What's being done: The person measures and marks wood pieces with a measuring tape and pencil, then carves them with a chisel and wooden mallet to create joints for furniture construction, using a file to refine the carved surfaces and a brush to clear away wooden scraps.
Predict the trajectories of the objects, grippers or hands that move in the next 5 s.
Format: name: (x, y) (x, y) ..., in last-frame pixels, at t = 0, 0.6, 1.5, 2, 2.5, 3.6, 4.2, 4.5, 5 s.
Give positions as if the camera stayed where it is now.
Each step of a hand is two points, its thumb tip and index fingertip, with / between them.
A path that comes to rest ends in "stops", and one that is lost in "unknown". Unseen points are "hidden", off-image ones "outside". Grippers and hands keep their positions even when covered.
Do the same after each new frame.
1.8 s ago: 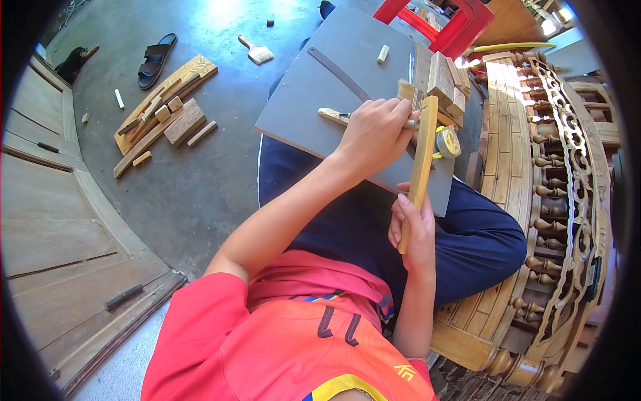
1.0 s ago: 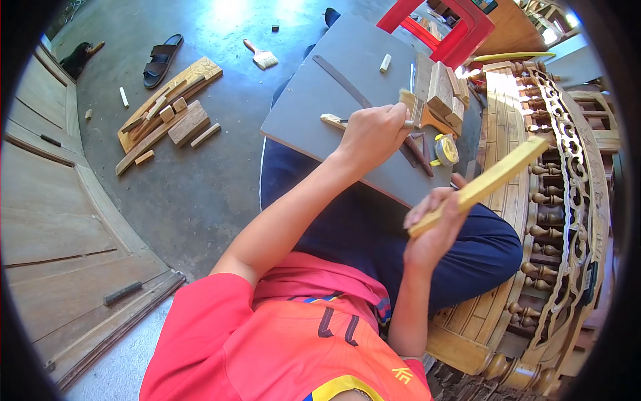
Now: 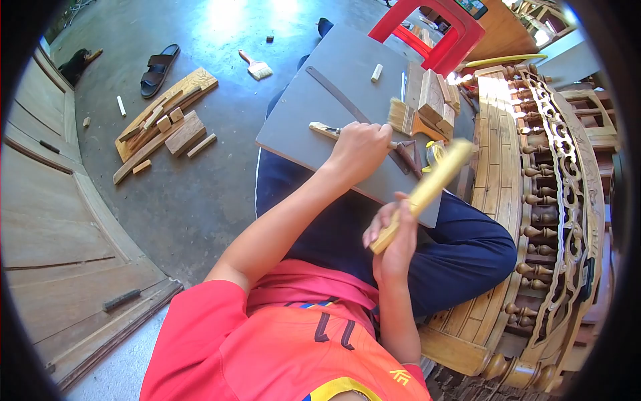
long flat wooden mallet stick: (423, 194) (410, 191) (429, 199) (387, 191) (437, 193) (420, 183) (406, 182) (402, 182) (400, 182)
chisel: (361, 137) (357, 136) (356, 133) (351, 130) (307, 90) (284, 122) (286, 125) (299, 129) (309, 134)
small pale wood strip workpiece: (332, 132) (332, 132) (332, 132) (332, 132) (332, 132) (333, 131) (322, 121) (328, 134) (333, 138)
left hand: (387, 144)/(379, 140) (383, 139)/(376, 137) (384, 130)/(378, 127) (373, 130)/(373, 126) (347, 95)/(345, 88) (322, 128)/(309, 120) (317, 135)/(324, 121) (331, 141)/(330, 130) (341, 144)/(344, 127)
right hand: (408, 201)/(395, 190) (394, 203)/(377, 194) (414, 208)/(392, 194) (381, 213)/(368, 202) (429, 210)/(413, 191) (408, 204)/(397, 188) (398, 202)/(384, 190) stops

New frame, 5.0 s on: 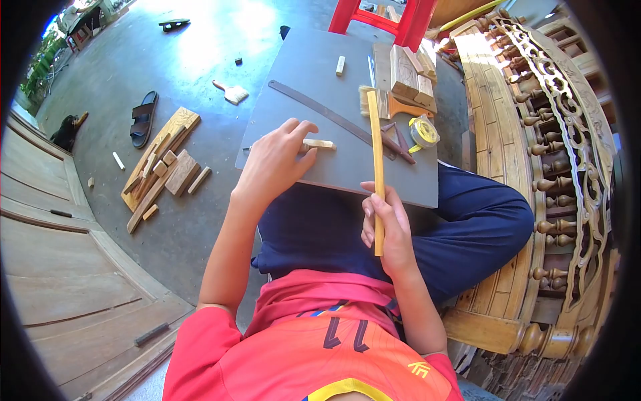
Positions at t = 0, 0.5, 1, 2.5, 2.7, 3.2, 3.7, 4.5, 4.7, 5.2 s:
long flat wooden mallet stick: (379, 171) (414, 139) (422, 156) (418, 157) (419, 157) (403, 153) (393, 177) (406, 175) (390, 177) (409, 173)
chisel: (278, 148) (306, 132) (351, 147) (359, 139) (357, 136) (353, 132) stops
left hand: (312, 149)/(310, 131) (315, 134)/(316, 119) (369, 156)/(378, 140) (386, 141)/(376, 138) (384, 137)/(373, 136) (379, 129)/(367, 127) (380, 133)/(370, 131) (372, 136)/(364, 133) (369, 137)/(362, 134) (379, 139)/(371, 134)
right hand: (375, 196)/(364, 185) (415, 170)/(404, 155) (421, 175)/(406, 162) (420, 175)/(402, 164) (414, 177)/(405, 164) (404, 195)/(416, 169) (382, 205)/(380, 189) (395, 195)/(374, 191) (394, 196)/(375, 192) (407, 193)/(392, 182)

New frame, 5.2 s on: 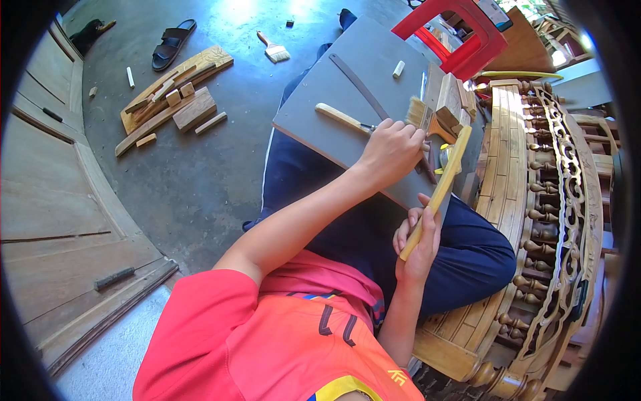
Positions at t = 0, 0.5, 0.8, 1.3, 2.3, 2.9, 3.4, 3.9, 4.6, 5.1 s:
long flat wooden mallet stick: (440, 192) (457, 198) (463, 204) (432, 187) (445, 194) (437, 193) (436, 192) (431, 193) (429, 192) (446, 192)
left hand: (419, 151)/(414, 144) (422, 152)/(417, 144) (423, 153)/(416, 144) (418, 145)/(412, 139) (416, 144)/(411, 138) (418, 142)/(412, 136) (425, 141)/(418, 138) (426, 140)/(418, 139) (429, 148)/(422, 143) (425, 146)/(421, 137)
right hand: (434, 209)/(420, 194) (446, 215)/(436, 198) (446, 215)/(435, 197) (427, 207)/(414, 195) (432, 211)/(426, 198) (423, 213)/(418, 200) (421, 213)/(417, 200) (416, 213)/(413, 201) (414, 213)/(410, 200) (429, 213)/(427, 197)

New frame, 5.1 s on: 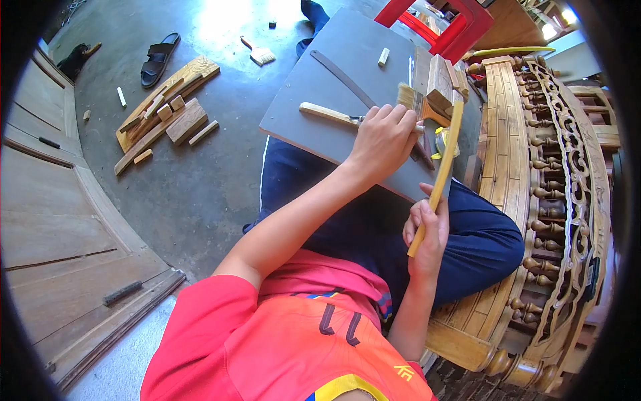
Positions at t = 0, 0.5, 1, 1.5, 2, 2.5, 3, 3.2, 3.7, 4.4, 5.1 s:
long flat wooden mallet stick: (442, 178) (420, 176) (460, 194) (432, 183) (430, 185) (430, 181) (419, 183) (433, 182) (436, 183) (382, 138) (373, 122)
chisel: (387, 123) (383, 118) (383, 118) (378, 118) (372, 118) (378, 121) (376, 117) (374, 117) (381, 120) (290, 99) (290, 100)
left hand: (416, 132)/(410, 124) (413, 122)/(406, 117) (410, 124)/(405, 118) (402, 126)/(398, 120) (397, 126)/(394, 121) (409, 127)/(402, 123) (407, 121)/(400, 120) (406, 122)/(397, 122) (417, 131)/(407, 129) (335, 105)/(319, 101) (330, 104)/(317, 102)
right hand: (425, 201)/(422, 186) (412, 203)/(416, 187) (439, 203)/(434, 185) (422, 200)/(411, 186) (420, 200)/(408, 187) (425, 200)/(409, 187) (408, 205)/(396, 193) (412, 206)/(403, 191) (421, 207)/(413, 194) (388, 169)/(404, 148) (351, 123)/(355, 113)

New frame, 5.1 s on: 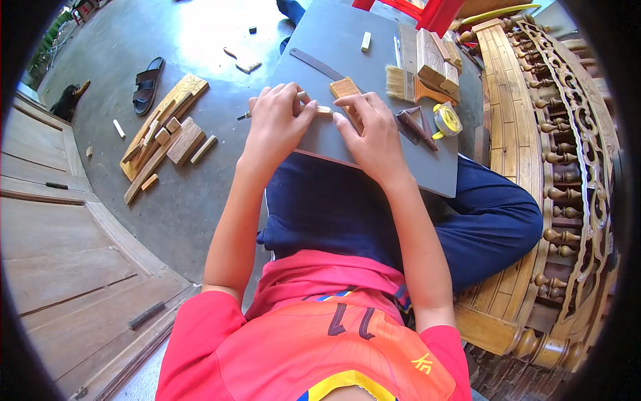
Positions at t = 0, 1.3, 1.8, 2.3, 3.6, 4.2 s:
long flat wooden mallet stick: (359, 112) (358, 99) stops
chisel: (273, 105) (290, 111) stops
small pale wood strip workpiece: (307, 109) (325, 119) (327, 120) (328, 121) (327, 115) (326, 114)
left hand: (314, 101)/(301, 101) (328, 127)/(319, 113) (328, 129)/(318, 114) (327, 129)/(318, 114) (329, 122)/(318, 111) (328, 121)/(317, 109)
right hand: (338, 117)/(341, 105) (336, 122)/(341, 118) (338, 122)/(342, 119) (341, 119)/(347, 117) (351, 109)/(353, 109) (343, 121)/(341, 112)

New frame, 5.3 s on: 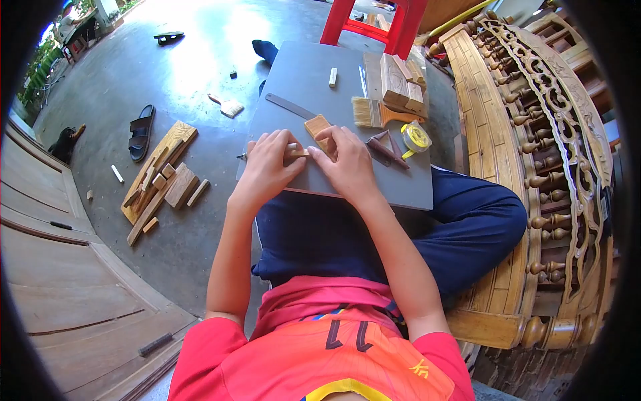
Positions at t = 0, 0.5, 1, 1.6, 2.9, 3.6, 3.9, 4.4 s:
long flat wooden mallet stick: (325, 135) (325, 135) (325, 135) (334, 148) (433, 155) (425, 155) (426, 152) (401, 154)
chisel: (268, 151) (269, 152) (269, 152) (268, 151) (347, 145) (341, 143) (340, 142) (338, 138)
small pale wood strip workpiece: (299, 153) (300, 153) (300, 153) (298, 153) (284, 155) stops
left hand: (304, 158)/(293, 149) (303, 159)/(294, 149) (303, 160)/(293, 149) (303, 159)/(293, 149) (378, 149)/(366, 139) (374, 142)/(358, 138) (372, 141)/(357, 137) (366, 135)/(351, 130)
right hand: (313, 149)/(324, 140) (316, 148)/(323, 139) (316, 149)/(324, 139) (333, 143)/(342, 133) (443, 169)/(432, 171) (434, 173)/(424, 167) (426, 178)/(430, 160) (402, 195)/(411, 172)

